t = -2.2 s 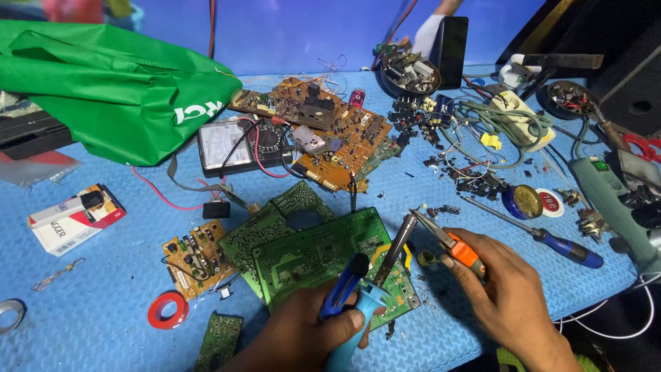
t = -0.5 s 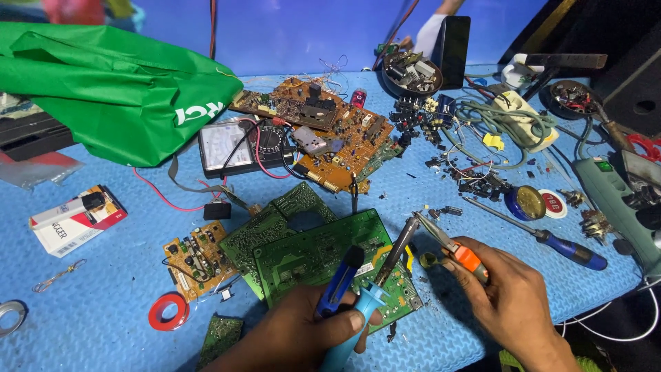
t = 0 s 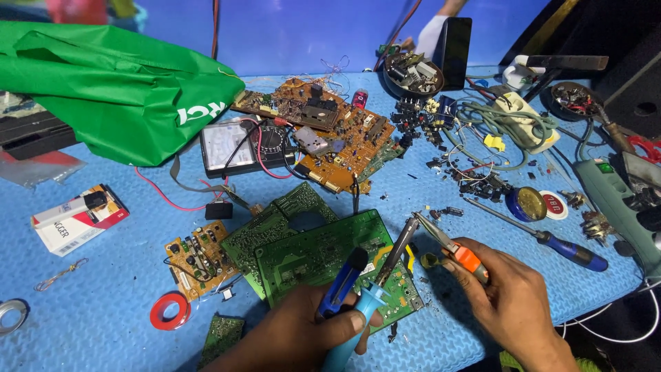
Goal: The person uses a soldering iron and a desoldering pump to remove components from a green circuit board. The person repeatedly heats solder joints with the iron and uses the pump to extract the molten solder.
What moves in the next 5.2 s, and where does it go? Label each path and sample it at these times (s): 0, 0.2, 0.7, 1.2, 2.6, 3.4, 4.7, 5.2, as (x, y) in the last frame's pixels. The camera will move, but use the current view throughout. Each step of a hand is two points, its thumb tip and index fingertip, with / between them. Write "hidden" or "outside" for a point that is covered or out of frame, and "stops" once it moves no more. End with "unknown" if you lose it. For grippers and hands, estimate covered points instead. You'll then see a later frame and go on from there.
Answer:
orange-handled needle-nose pliers: (459, 251) (459, 250) (459, 248) (458, 248) (474, 248) (462, 251) (467, 233) (482, 261)
left hand: (363, 317)/(376, 324) (370, 326)/(369, 325) (368, 319)/(367, 331) (367, 315)/(360, 348) (375, 336)/(345, 326) (369, 333)/(354, 318) (364, 322)/(373, 329) (361, 321)/(363, 347)
right hand: (451, 270)/(455, 243) (452, 270)/(457, 241) (452, 265)/(456, 240) (451, 266)/(456, 240) (468, 272)/(471, 235) (454, 269)/(454, 239) (457, 256)/(458, 235) (495, 281)/(492, 247)

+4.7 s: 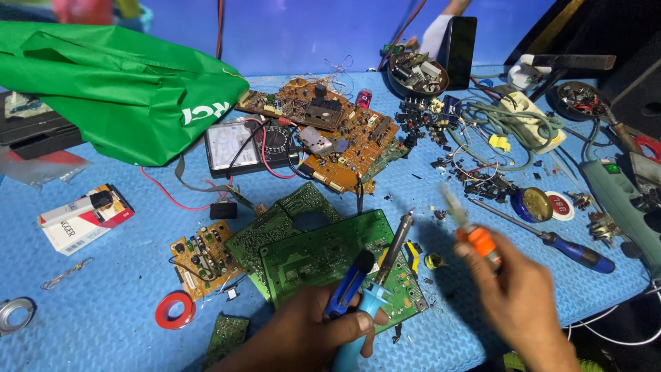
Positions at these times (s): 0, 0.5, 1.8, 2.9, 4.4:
light blue soldering iron: (374, 295) (376, 292) (444, 215) (371, 286) (370, 288)
blue and silver desoldering pump: (348, 286) (348, 284) (229, 193) (253, 221) (254, 220)
orange-handled needle-nose pliers: (473, 234) (488, 261) hidden (438, 270) (438, 270)
large green circuit board with yellow stripe: (340, 269) (340, 269) (340, 269) (327, 279) (328, 278)
left hand: (370, 322)/(379, 330) (367, 321)/(370, 348) (262, 214)/(266, 218) (258, 255)/(255, 248) (258, 252)/(256, 247)
right hand: (463, 257)/(464, 235) (501, 282)/(498, 247) (502, 267)/(488, 230) (395, 311)/(392, 282) (398, 316)/(388, 285)

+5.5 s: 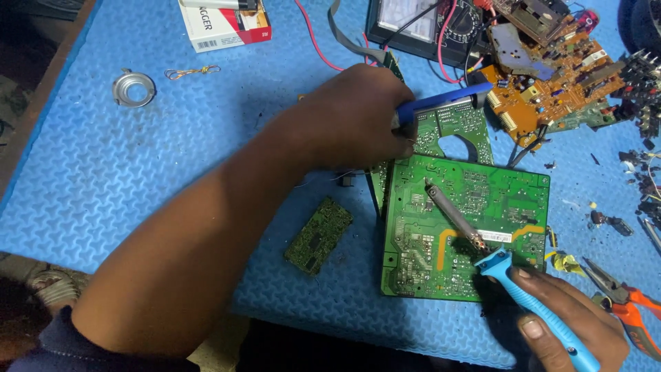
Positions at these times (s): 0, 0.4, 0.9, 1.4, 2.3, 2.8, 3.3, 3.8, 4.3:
blue and silver desoldering pump: (418, 107) (432, 126) (435, 134) (432, 137) (431, 138) (434, 140) stops
left hand: (407, 149)/(400, 138) (427, 143)/(420, 152) (430, 149)/(426, 157) (428, 153)/(422, 153) (429, 153)/(425, 159) (427, 156)/(424, 163) (417, 166)/(415, 159) (420, 165)/(417, 161) (422, 159)/(418, 166)

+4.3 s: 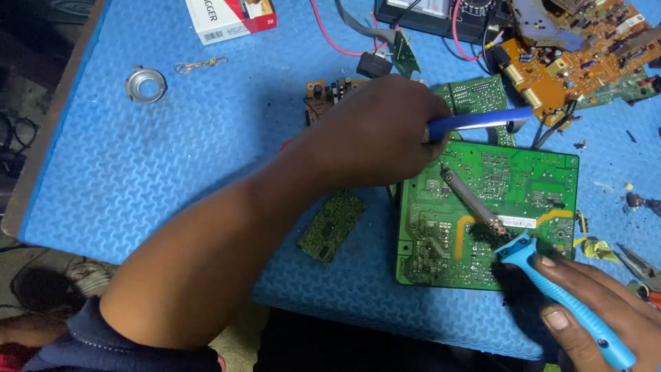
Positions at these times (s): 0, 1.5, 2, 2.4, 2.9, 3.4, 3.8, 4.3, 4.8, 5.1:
light blue soldering iron: (517, 251) (522, 252) (519, 253) (519, 255) (519, 253) (519, 255) (521, 256) (529, 255) (528, 254) (533, 251)
blue and silver desoldering pump: (450, 124) (453, 126) (452, 129) (447, 109) (440, 102) stops
left hand: (439, 140)/(435, 148) (432, 145)/(439, 146) (434, 149)/(436, 151) (430, 141)/(427, 139) (423, 132)/(419, 127) (426, 131)/(431, 120) (428, 124)/(433, 113) (428, 126)/(439, 110) (426, 124)/(434, 115) (425, 125)/(426, 118)
right hand: (547, 304)/(541, 258) (549, 309)/(544, 256) (547, 311)/(542, 258) (547, 313)/(542, 262) (543, 311)/(539, 265) (541, 317)/(540, 269) (548, 312)/(543, 264) (564, 311)/(557, 264) (562, 307)/(555, 262) (572, 306)/(565, 263)

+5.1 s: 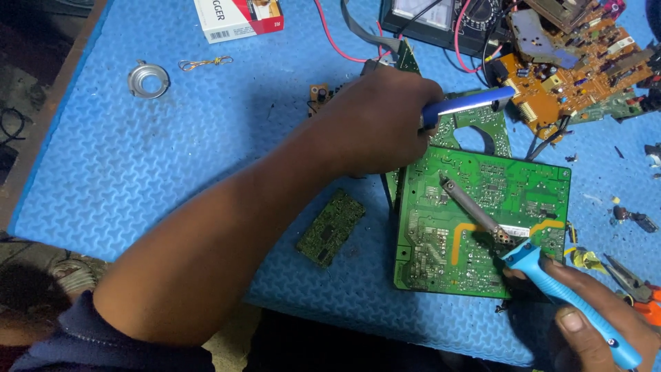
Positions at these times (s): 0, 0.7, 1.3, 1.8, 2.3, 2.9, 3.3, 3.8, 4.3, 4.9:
light blue soldering iron: (524, 257) (518, 254) (510, 255) (548, 253) (555, 274) (554, 274) (547, 278) (549, 275) (550, 264) (561, 257)
blue and silver desoldering pump: (444, 107) (441, 107) (437, 108) (441, 107) (430, 117) (425, 90) (357, 204) (459, 206) (424, 122) (437, 129)
left hand: (425, 132)/(426, 124) (424, 134)/(424, 130) (422, 138)/(417, 132) (435, 140)/(439, 133) (448, 156)/(438, 148) (473, 109)/(450, 80) (343, 177)/(394, 159) (462, 116)/(503, 163) (470, 136)/(456, 98) (434, 185)/(441, 154)
right hand: (560, 311)/(554, 269) (551, 304)/(551, 262) (542, 304)/(538, 265) (585, 306)/(565, 260) (590, 324)/(580, 278) (588, 326)/(577, 280) (582, 326)/(572, 283) (584, 322)/(576, 281) (582, 312)/(579, 270) (598, 306)/(587, 262)

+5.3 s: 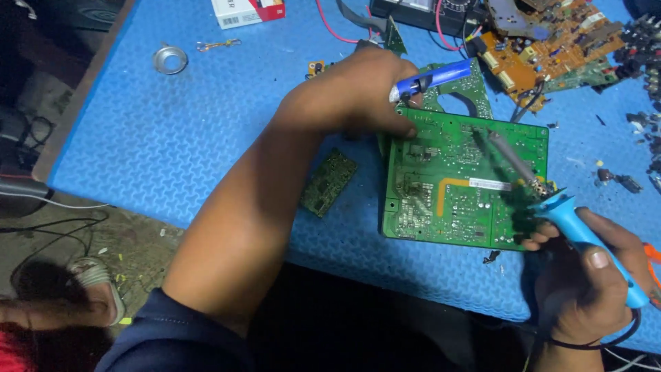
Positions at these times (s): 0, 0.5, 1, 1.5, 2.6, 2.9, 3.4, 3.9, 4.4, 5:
light blue soldering iron: (558, 209) (546, 204) (548, 205) (526, 210) (509, 212) (504, 209) (504, 197) (500, 193) stops
blue and silver desoldering pump: (415, 85) (416, 84) (416, 82) (431, 33) (417, 42) (414, 45) (405, 61) (401, 65) stops
large green circuit board with yellow stripe: (465, 180) (463, 181) (468, 184) (478, 164) (467, 166) (463, 163) (457, 165) (454, 168) (451, 170) (450, 172)
left hand: (410, 135)/(408, 108) (404, 135)/(407, 111) (415, 131)/(417, 110) (446, 85)/(449, 70) (434, 94)/(432, 80) (422, 101)/(424, 82) (403, 108)/(406, 89) (398, 112)/(399, 93) (393, 113)/(394, 97) (394, 116)/(396, 101)
right hand: (591, 255)/(584, 217) (585, 250)/(574, 206) (585, 249)/(570, 207) (566, 259)/(547, 214) (536, 254)/(536, 214) (529, 251)/(530, 212) (530, 230)/(531, 199) (527, 227)/(531, 198) (531, 226)/(526, 193) (535, 224)/(526, 188)

